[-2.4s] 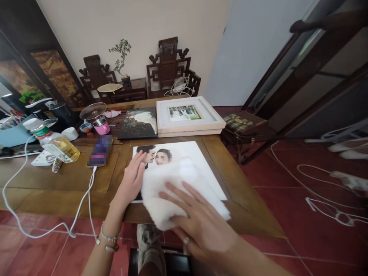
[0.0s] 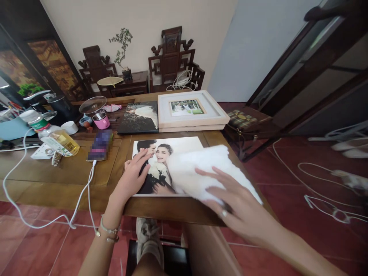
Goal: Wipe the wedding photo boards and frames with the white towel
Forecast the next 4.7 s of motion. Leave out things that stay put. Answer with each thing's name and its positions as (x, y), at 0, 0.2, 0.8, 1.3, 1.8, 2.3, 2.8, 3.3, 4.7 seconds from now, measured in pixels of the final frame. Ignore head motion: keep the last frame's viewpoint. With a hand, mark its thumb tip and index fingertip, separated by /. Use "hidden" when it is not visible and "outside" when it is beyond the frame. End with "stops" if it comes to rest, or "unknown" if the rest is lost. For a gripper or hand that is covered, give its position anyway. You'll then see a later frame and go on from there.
white towel: (208, 173) (209, 189) (199, 158) (197, 159) (200, 167) (191, 148) (202, 170) (190, 147) (193, 167)
right hand: (207, 197)/(204, 201) (213, 217)/(210, 223) (191, 173)/(188, 175) (193, 175)/(190, 177) (194, 188)/(190, 191) (188, 161)/(188, 164) (198, 194)/(197, 197) (189, 158)/(197, 164) (189, 187)/(186, 190)

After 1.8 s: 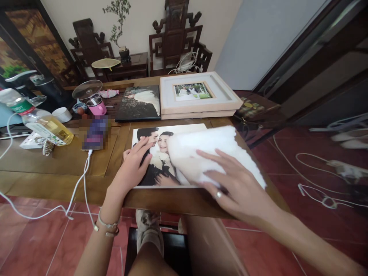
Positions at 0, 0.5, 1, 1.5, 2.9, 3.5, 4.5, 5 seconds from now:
white towel: (212, 156) (200, 134) (214, 159) (199, 133) (203, 155) (183, 128) (184, 131) (189, 164)
right hand: (203, 180)/(198, 182) (197, 149)/(195, 152) (209, 186)/(206, 189) (198, 146)/(206, 153) (198, 178)/(193, 182) (174, 139)/(172, 142) (175, 144)/(172, 147) (183, 190)/(178, 194)

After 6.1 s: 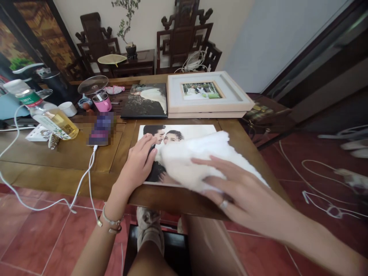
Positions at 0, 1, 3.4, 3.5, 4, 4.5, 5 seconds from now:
white towel: (206, 163) (220, 136) hidden (265, 157) (241, 157) (237, 157) (221, 137)
white wedding photo board with wooden stand: (183, 153) (183, 153) (191, 154) (190, 154) (182, 152) stops
left hand: (155, 150)/(159, 139) (156, 153)/(162, 142) (154, 136)/(148, 142) (153, 135)/(148, 142) (151, 138)/(147, 140) (155, 155)/(145, 143) (159, 154)/(154, 140)
right hand: (206, 185)/(197, 188) (220, 148)/(227, 160) unknown

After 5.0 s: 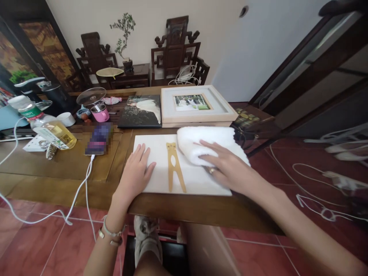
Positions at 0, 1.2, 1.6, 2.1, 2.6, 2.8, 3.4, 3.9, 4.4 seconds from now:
white towel: (210, 146) (205, 148) (219, 182) (199, 141) (209, 169) (200, 141) (214, 184) (201, 142) (204, 175)
right hand: (214, 165)/(196, 160) (203, 166)/(194, 166) (227, 206)/(214, 209) (195, 156)/(191, 155) (213, 190)/(203, 192) (194, 154)/(190, 154) (224, 211)/(220, 220) (196, 158)/(191, 157) (209, 200)/(203, 205)

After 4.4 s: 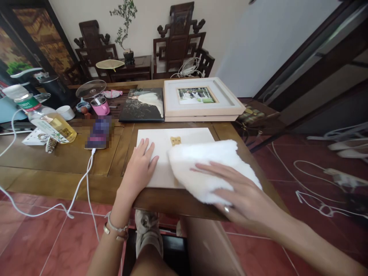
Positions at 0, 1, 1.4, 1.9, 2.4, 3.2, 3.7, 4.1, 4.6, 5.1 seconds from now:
white towel: (210, 169) (187, 146) (187, 150) (186, 149) (190, 168) (172, 151) (190, 143) (158, 129) (217, 145) (212, 151)
left hand: (157, 157)/(154, 145) (152, 157)/(155, 145) (150, 156)/(154, 145) (151, 156)/(155, 145) (149, 157)/(155, 146) (146, 149)/(149, 134) (153, 156)/(154, 145) (153, 155)/(158, 146) unknown
right hand: (215, 195)/(208, 199) (185, 164)/(173, 162) (181, 174)/(166, 171) (183, 169)/(169, 167) (183, 195)/(167, 191) (164, 179)/(153, 174) (186, 159)/(180, 161) (147, 139)/(149, 144) (215, 163)/(210, 166) (219, 171)/(211, 173)

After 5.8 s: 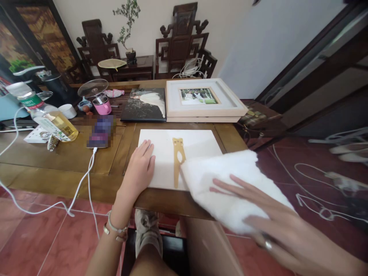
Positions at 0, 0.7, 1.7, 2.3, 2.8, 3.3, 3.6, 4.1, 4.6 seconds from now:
white towel: (233, 188) (210, 130) (209, 132) (224, 183) (207, 134) (212, 178) (196, 133) (197, 191) (190, 129)
right hand: (242, 220)/(235, 227) (211, 142)/(215, 150) (203, 147)/(202, 149) (234, 213)/(227, 218) (199, 150)/(194, 151) (218, 205)/(210, 210) (187, 147)/(184, 148) (199, 220)/(198, 231) (180, 142)/(176, 143)

